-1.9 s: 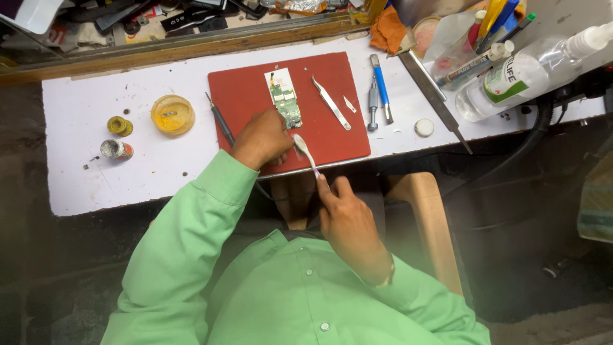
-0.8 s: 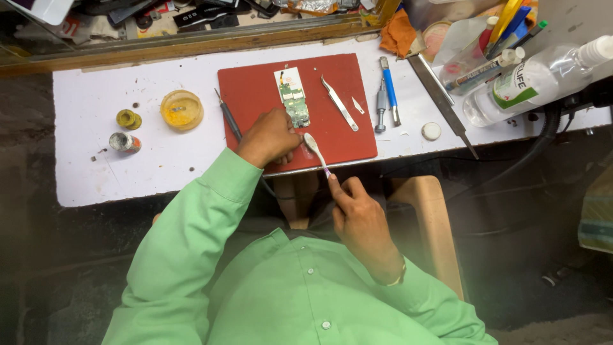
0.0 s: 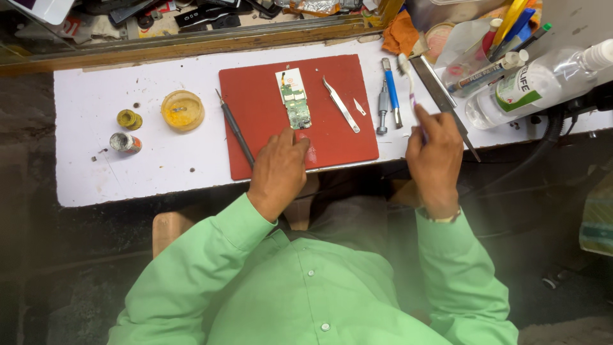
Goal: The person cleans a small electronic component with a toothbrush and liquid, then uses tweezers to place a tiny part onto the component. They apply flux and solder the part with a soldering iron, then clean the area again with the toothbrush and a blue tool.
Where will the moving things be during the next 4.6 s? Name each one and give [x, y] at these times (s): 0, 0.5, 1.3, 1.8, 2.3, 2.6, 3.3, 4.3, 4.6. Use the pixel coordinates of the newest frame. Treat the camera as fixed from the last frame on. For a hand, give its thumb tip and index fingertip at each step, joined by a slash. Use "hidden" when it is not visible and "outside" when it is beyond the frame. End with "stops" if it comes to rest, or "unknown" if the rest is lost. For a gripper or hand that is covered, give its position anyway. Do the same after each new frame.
purple and white toothbrush: [412, 94] [408, 81] [404, 90] stops
left hand: [299, 154]/[302, 146] [290, 172]/[303, 156] [292, 184]/[310, 151] [305, 190]/[313, 162] [302, 196]/[310, 183] [297, 186]/[301, 175] [292, 171]/[300, 159] [304, 154]/[294, 155] [302, 154]/[293, 155]
right hand: [418, 127]/[416, 104] [414, 106]/[413, 87] [381, 127]/[381, 112] [337, 145]/[333, 138] [342, 168]/[336, 159] [329, 161]/[325, 153] [321, 172]/[308, 150] [327, 171]/[316, 156] [320, 165]/[312, 153]

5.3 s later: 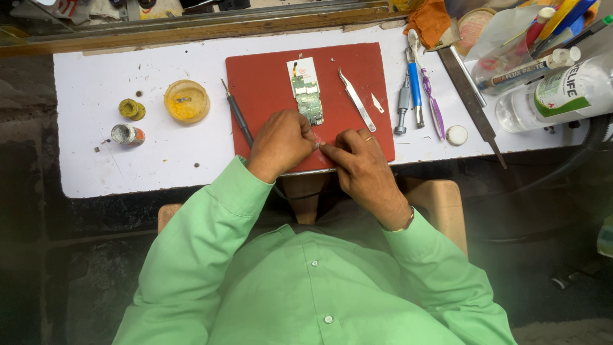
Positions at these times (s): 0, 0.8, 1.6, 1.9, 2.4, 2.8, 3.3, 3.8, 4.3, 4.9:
right hand: [332, 157]/[322, 146] [329, 157]/[321, 147] [333, 159]/[319, 145] [334, 157]/[320, 146] [335, 159]/[320, 146] [334, 160]/[319, 146] [336, 159]/[320, 145] [337, 157]/[324, 143] [338, 167]/[322, 144] [345, 182]/[334, 161]

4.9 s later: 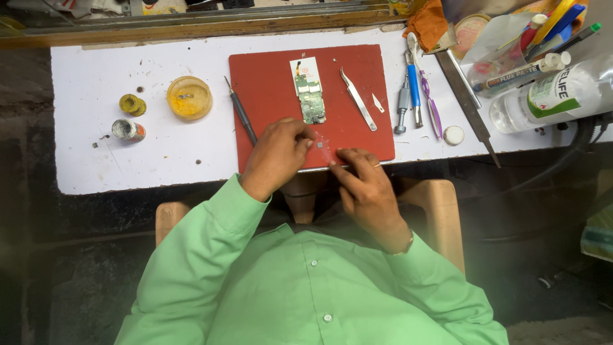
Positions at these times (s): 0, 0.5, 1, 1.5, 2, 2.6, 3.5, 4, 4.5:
round yellow flux tub: [190, 98] [190, 98] [190, 98] [190, 98] [190, 98] [191, 97] [249, 116] [288, 130] [290, 130]
small scalpel blade: [377, 103] [377, 103] [377, 103] [377, 103] [377, 103] [378, 102] [386, 92] [348, 110] [291, 135]
left hand: [308, 140]/[309, 139] [322, 219]/[309, 217] [281, 191]/[259, 204] [185, 143]/[133, 133] [197, 136]/[146, 121] [222, 115]/[145, 82] [265, 138]/[231, 91] [287, 150]/[282, 108] [295, 152]/[281, 108]
right hand: [343, 182]/[332, 161] [342, 217]/[345, 220] [362, 206]/[381, 215] [410, 169]/[430, 167] [402, 143]/[408, 138] [383, 110]/[389, 112] [398, 99]/[401, 97] [329, 149]/[321, 137] [307, 141]/[300, 133]

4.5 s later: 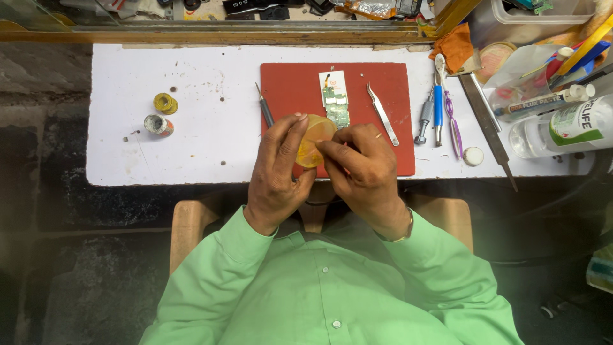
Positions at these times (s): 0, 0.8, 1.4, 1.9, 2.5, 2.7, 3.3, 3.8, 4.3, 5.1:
round yellow flux tub: [314, 139] [312, 141] [315, 144] [221, 98] [212, 101] stops
small scalpel blade: [316, 144] [327, 145] [318, 155] [351, 149] [355, 161] [349, 160] stops
left hand: [311, 160]/[305, 117] [310, 164]/[299, 113] [312, 166]/[305, 118] [246, 117]/[197, 83] [308, 158]/[300, 148] [327, 156]/[320, 151] [328, 153]/[320, 154] stops
right hand: [326, 151]/[321, 143] [338, 153]/[337, 141] [327, 158]/[323, 149] [362, 157]/[361, 144] [362, 167]/[362, 161] [355, 163]/[357, 157] stops

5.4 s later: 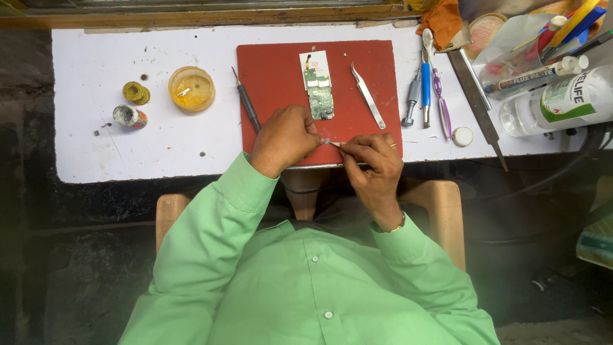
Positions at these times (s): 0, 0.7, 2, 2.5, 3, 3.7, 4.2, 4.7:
round yellow flux tub: [192, 89] [192, 89] [283, 123] [249, 105] [265, 111] [290, 122] [274, 118] [292, 129]
small scalpel blade: [335, 144] [336, 145] [293, 109] [313, 121] [320, 132] [299, 134] [314, 132] [326, 128]
left hand: [321, 140]/[308, 139] [322, 138]/[309, 139] [290, 141]/[263, 101] [267, 126]/[218, 85] [276, 133]/[240, 94] [295, 146]/[272, 106] [278, 140]/[255, 99] [292, 148]/[285, 114]
right hand: [344, 148]/[343, 144] [346, 148]/[346, 144] [302, 119]/[300, 112] [325, 128]/[324, 121] [324, 135]/[326, 125] [309, 140]/[311, 132] [326, 136]/[327, 129] [334, 131]/[336, 125]

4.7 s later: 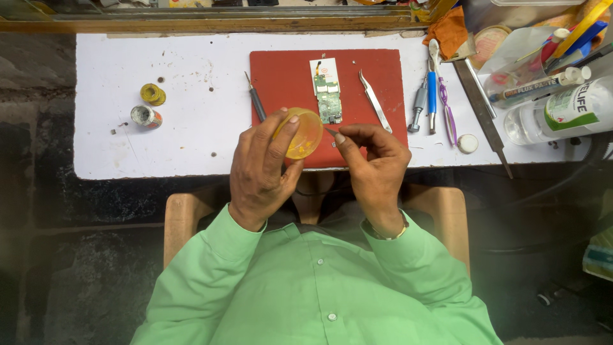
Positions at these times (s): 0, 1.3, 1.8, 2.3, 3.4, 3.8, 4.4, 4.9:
round yellow flux tub: [300, 133] [253, 110] [208, 98] stops
small scalpel blade: [332, 133] [327, 139] [355, 151] [341, 150] stops
left hand: [299, 153]/[294, 118] [269, 130]/[228, 90] [229, 120]/[194, 81] [313, 144]/[305, 139] [322, 140]/[314, 141] stops
right hand: [340, 137]/[342, 130] [339, 143]/[340, 136] [361, 155]/[363, 150] [350, 154]/[352, 150] stops

